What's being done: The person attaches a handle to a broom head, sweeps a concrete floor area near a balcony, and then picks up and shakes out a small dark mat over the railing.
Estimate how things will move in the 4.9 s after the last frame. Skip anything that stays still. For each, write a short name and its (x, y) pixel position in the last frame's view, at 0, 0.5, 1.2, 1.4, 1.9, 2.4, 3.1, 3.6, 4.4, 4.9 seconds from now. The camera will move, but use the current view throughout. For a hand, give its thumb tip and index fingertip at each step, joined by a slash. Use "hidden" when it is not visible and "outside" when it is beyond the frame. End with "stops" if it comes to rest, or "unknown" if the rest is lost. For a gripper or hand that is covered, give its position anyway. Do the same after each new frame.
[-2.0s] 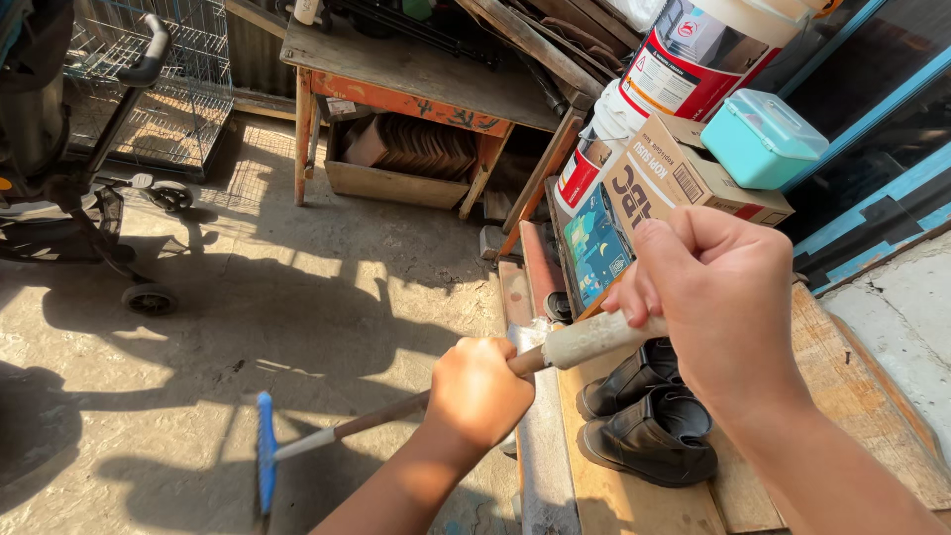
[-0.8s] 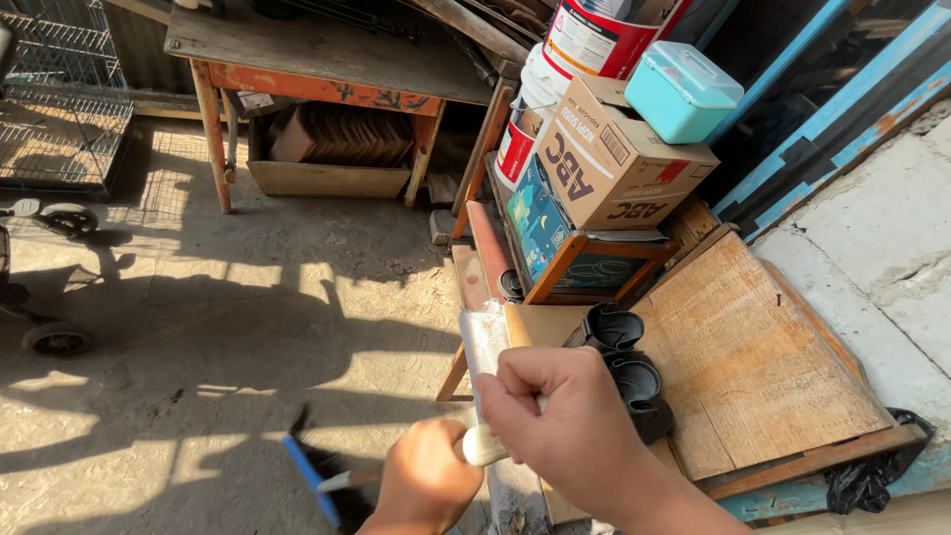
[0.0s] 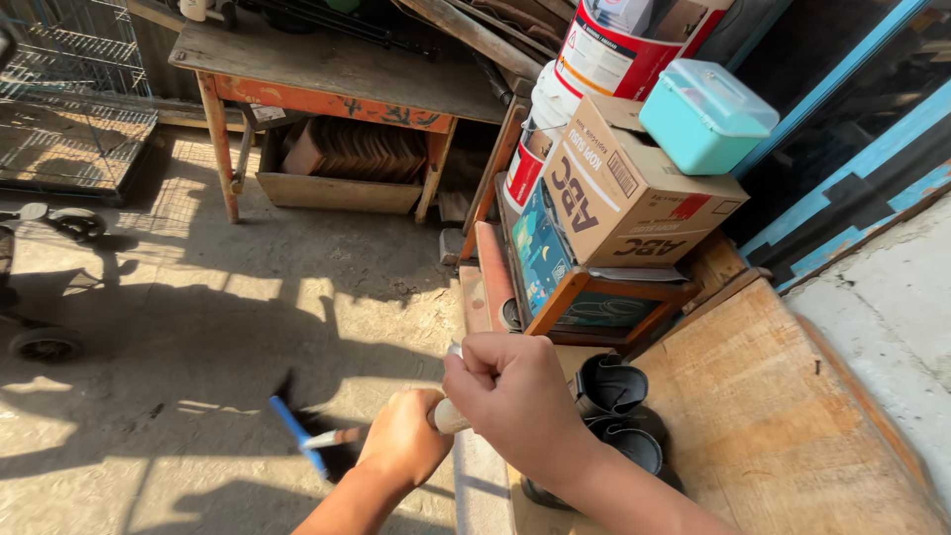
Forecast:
broom with blue head and wooden handle: (363, 434) (381, 322) (317, 276) (358, 272) (486, 212) (459, 241) (445, 236) (496, 186) (513, 193) (468, 254)
left hand: (445, 426)/(448, 418) (487, 310)/(481, 319) (382, 300)/(384, 303) (426, 289)/(421, 291) (533, 232)/(535, 227) (518, 255)/(510, 262) (489, 259)/(483, 263) (541, 194)/(541, 196) (569, 197)/(568, 202) (464, 283)/(459, 288)
right hand: (451, 360)/(496, 396) (553, 159)/(568, 206) (392, 209)/(417, 224) (457, 180)/(467, 197) (524, 160)/(547, 172) (568, 138)/(583, 156) (522, 163)/(542, 175) (557, 105)/(566, 123) (585, 90)/(590, 106) (501, 178)/(517, 191)

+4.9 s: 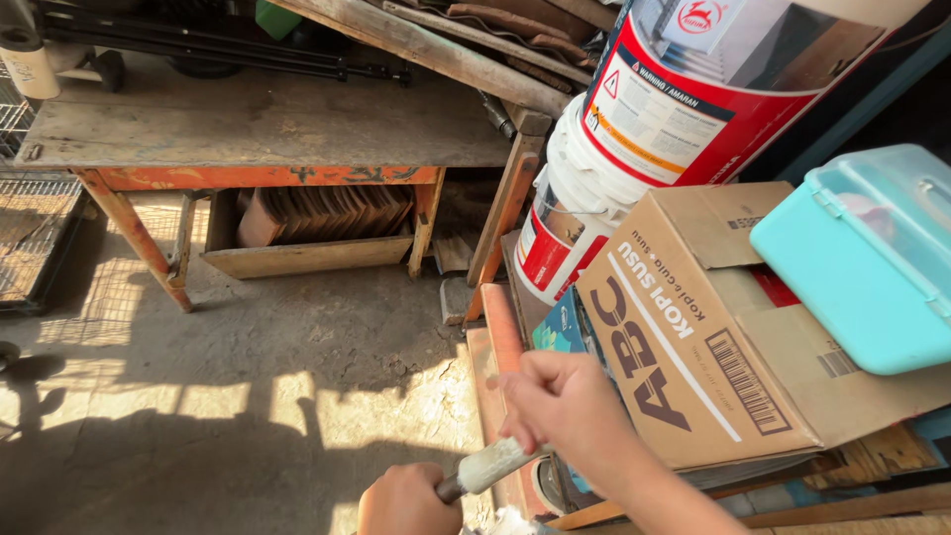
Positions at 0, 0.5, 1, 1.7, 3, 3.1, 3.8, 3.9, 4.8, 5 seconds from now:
broom with blue head and wooden handle: (449, 489) (445, 314) (298, 466) (297, 244) (57, 279) (68, 246) (54, 301) (72, 304) (304, 328) (292, 269)
left hand: (450, 492)/(443, 495) (536, 301)/(539, 291) (323, 465)/(319, 456) (390, 250)/(391, 247) (210, 253)/(203, 259) (221, 218)/(216, 229) (198, 294)/(196, 299) (212, 296)/(210, 295) (328, 344)/(325, 342) (394, 251)/(384, 253)
right hand: (504, 364)/(537, 402) (521, 222)/(543, 256) (306, 382)/(344, 403) (316, 180)/(349, 195) (118, 114)/(141, 130) (121, 54)/(141, 78) (94, 205)/(135, 193) (118, 195)/(155, 191) (294, 244)/(336, 251) (392, 108)/(412, 131)

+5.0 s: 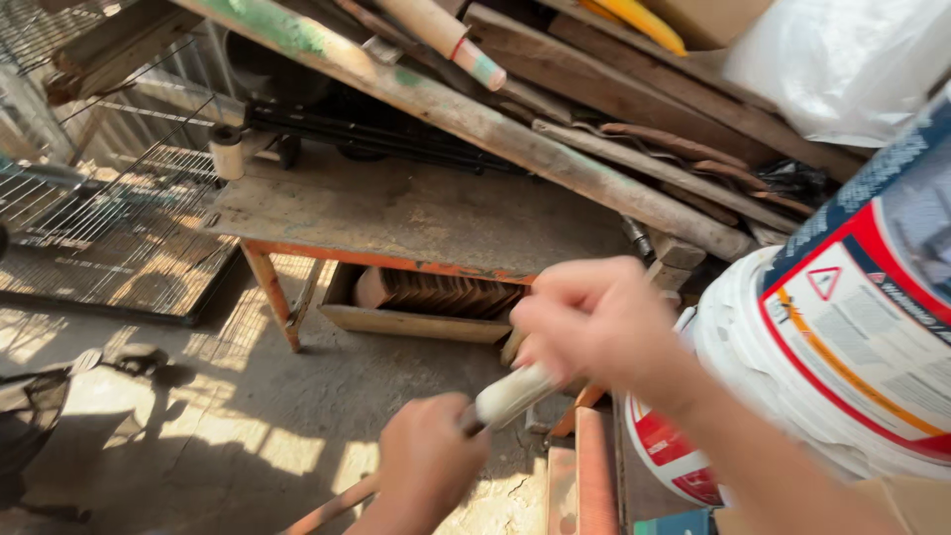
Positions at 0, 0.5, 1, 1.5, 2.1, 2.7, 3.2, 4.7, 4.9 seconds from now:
broom with blue head and wooden handle: (369, 486) (473, 440) outside outside outside outside outside outside outside
black stroller with blue top: (30, 409) (30, 409) (30, 409) (30, 409) (30, 409) (30, 409) outside outside outside
left hand: (478, 429)/(465, 429) (550, 407)/(545, 406) (374, 516)/(362, 519) (264, 461)/(276, 457) outside outside outside outside outside
right hand: (527, 315)/(551, 349) (505, 356)/(564, 375) (381, 458)/(406, 488) (119, 464)/(184, 465) outside outside outside outside outside

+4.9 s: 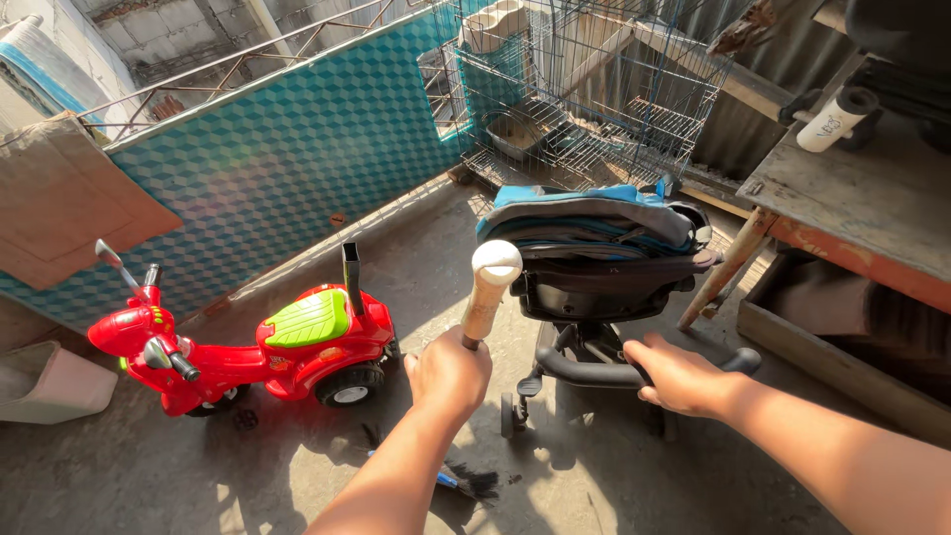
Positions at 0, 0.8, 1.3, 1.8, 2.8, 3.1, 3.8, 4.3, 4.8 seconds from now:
broom with blue head and wooden handle: (452, 377) outside outside outside outside outside outside outside outside
black stroller with blue top: (591, 297) (653, 485) outside outside outside outside outside outside outside
left hand: (480, 344)/(473, 346) (526, 525)/(525, 511) outside outside outside outside outside outside outside
right hand: (641, 395)/(629, 362) outside outside outside outside outside outside outside outside

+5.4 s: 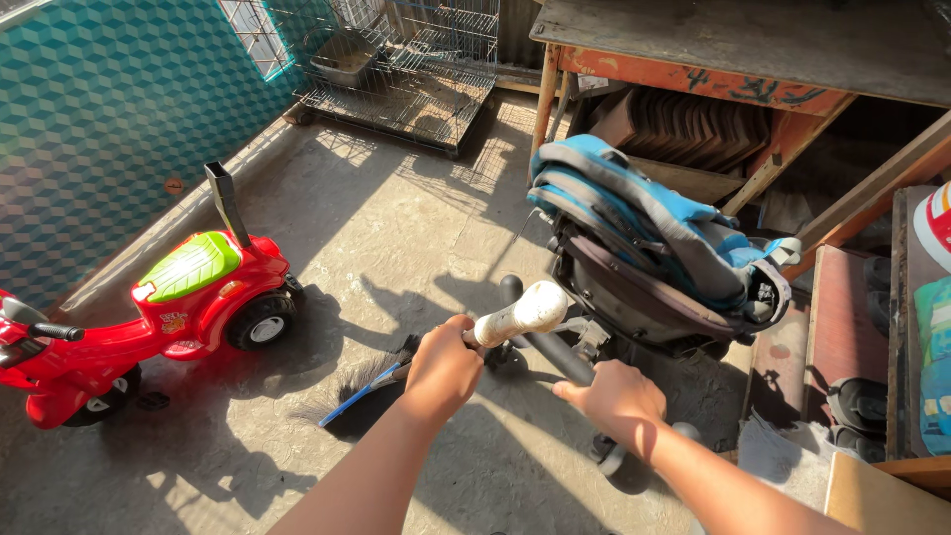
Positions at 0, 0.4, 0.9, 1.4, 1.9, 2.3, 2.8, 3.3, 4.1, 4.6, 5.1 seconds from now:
broom with blue head and wooden handle: (443, 354) (481, 341) (573, 287) (655, 249) (696, 165) outside (655, 202) outside (559, 94) (633, 59) (667, 39)
black stroller with blue top: (639, 297) (696, 271) (730, 262) (750, 252) (781, 282) stops
left hand: (478, 346)/(474, 327) (507, 335)/(504, 331) (608, 287)/(598, 283) (692, 261)/(686, 264) (718, 176)/(690, 196) outside/(902, 61) (683, 241)/(677, 234) outside/(867, 33) (610, 153)/(587, 148) (675, 98)/(668, 107) (678, 96)/(667, 100)
right hand: (557, 393)/(596, 397) (672, 373)/(684, 355) (772, 365)/(767, 353) (801, 357)/(804, 341) outside/(878, 5) unknown

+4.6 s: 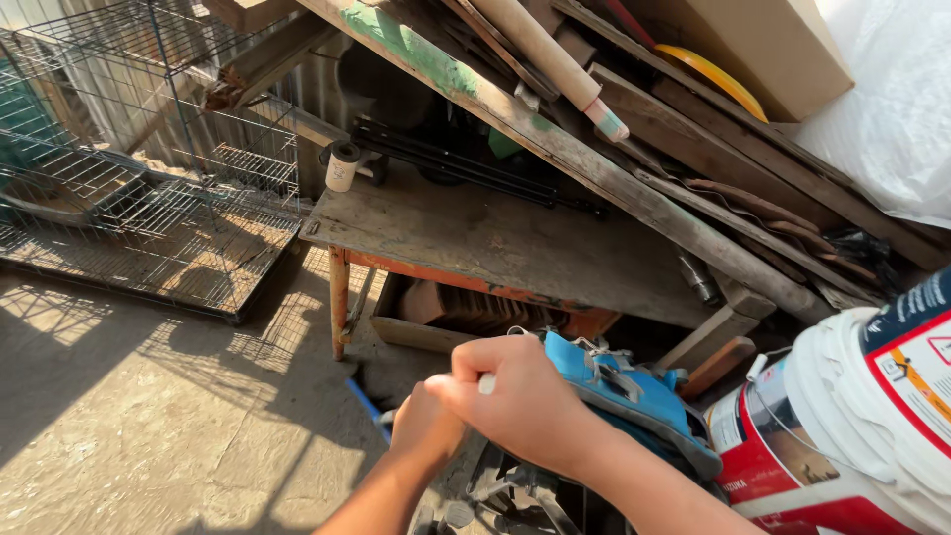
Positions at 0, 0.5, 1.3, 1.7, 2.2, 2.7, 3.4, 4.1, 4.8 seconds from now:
broom with blue head and wooden handle: (423, 410) (454, 388) (331, 417) (382, 268) (408, 281) (433, 320) (313, 230) (211, 120) (293, 147)
left hand: (477, 399)/(472, 398) (480, 384)/(471, 385) (379, 413)/(377, 408) (425, 268)/(425, 270) (490, 283)/(483, 291) (490, 346)/(487, 350) (376, 240)/(373, 248) (274, 142)/(271, 147) (333, 182)/(334, 182)
right hand: (436, 385)/(488, 406) (530, 253)/(556, 285) (405, 322)/(427, 344) (384, 226)/(406, 236) (528, 157)/(541, 190) (491, 274)/(519, 291) (312, 185)/(337, 188) (176, 23)/(209, 40) (275, 132)/(290, 132)

